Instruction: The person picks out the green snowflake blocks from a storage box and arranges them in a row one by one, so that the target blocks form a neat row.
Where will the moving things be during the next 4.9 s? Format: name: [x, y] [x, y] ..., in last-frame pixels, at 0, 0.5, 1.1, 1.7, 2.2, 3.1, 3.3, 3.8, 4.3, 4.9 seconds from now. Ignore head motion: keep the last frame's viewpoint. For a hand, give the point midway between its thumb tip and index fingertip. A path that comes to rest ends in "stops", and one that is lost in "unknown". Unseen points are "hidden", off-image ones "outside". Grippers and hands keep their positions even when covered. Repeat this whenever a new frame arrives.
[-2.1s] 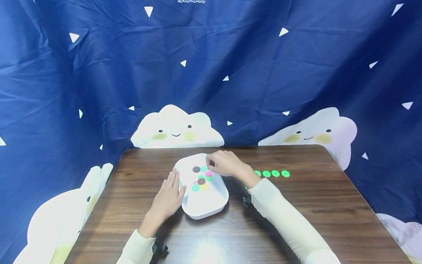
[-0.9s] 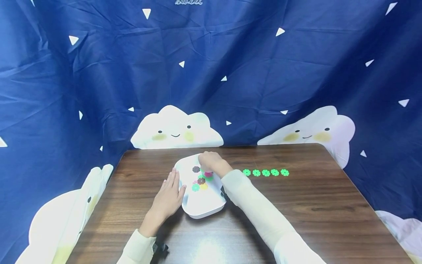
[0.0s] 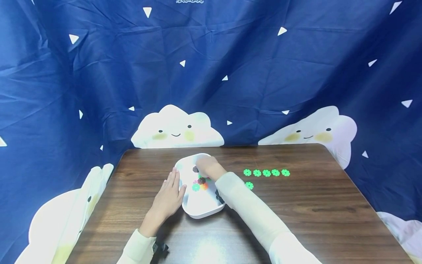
green snowflake block: hidden hidden hidden [198, 168] [203, 163] [220, 163] [224, 164] [237, 168] [249, 171] [259, 174]
right hand: [204, 171] [203, 172] [203, 175] [203, 168] [208, 164] [224, 164] [228, 165] [242, 168] [253, 171] [263, 175]

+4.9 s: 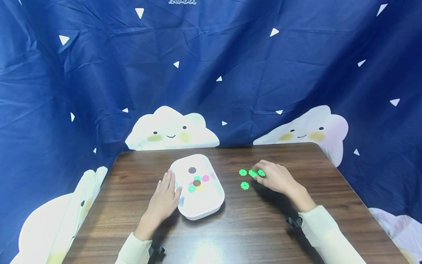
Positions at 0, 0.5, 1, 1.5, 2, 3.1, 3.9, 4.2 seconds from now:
green snowflake block: [254, 174] [257, 178] [256, 184] [255, 185] [255, 187] hidden hidden [255, 186]
right hand: [258, 175] [261, 179] [260, 184] [259, 185] [259, 186] [225, 172] [205, 168] [203, 171]

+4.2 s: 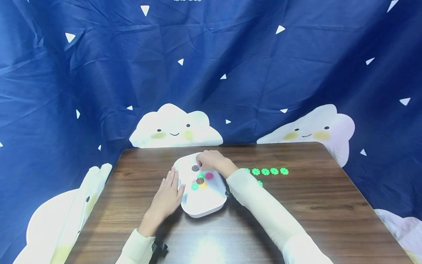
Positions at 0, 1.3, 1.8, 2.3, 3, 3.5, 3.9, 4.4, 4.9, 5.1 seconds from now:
green snowflake block: [200, 176] hidden hidden hidden hidden hidden [200, 171] [205, 166] [214, 165] [218, 164]

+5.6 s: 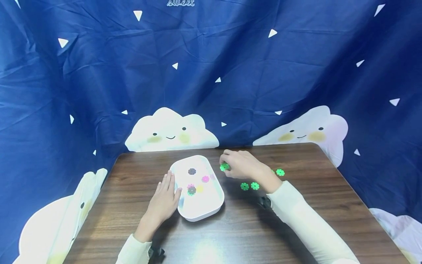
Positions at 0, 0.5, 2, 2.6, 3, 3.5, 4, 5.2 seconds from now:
green snowflake block: [224, 167] [234, 168] [261, 178] [266, 182] [266, 184] stops
right hand: [230, 168] [238, 169] [265, 178] [270, 183] [270, 184] [268, 184] [265, 181] [207, 165]

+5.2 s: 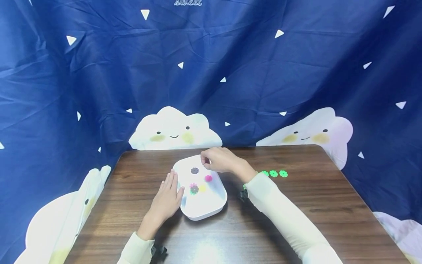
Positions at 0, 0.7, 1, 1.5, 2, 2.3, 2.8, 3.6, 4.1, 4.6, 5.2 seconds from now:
green snowflake block: [194, 191] [194, 191] [194, 191] [194, 191] [193, 183] [192, 183] [190, 181] [188, 178] [197, 173] [216, 170] [239, 173]
brown snowflake block: [194, 189] [194, 189] [194, 189] [193, 188] hidden hidden hidden hidden hidden [197, 177] [197, 177]
right hand: [210, 165] [199, 176] [198, 179] [201, 183] [202, 182] [199, 183] [198, 184] [195, 180] [201, 176] [219, 172] [244, 175]

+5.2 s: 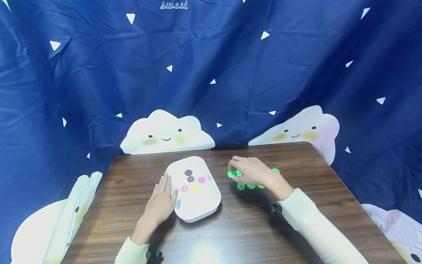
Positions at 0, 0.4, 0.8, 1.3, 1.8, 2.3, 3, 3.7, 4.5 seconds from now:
green snowflake block: [231, 174] [242, 175] [253, 180] [263, 182] [269, 182] [271, 183] hidden hidden [271, 184]
right hand: [236, 175] [248, 176] [257, 181] [268, 183] [273, 182] [275, 183] [267, 178] [226, 171] [202, 173]

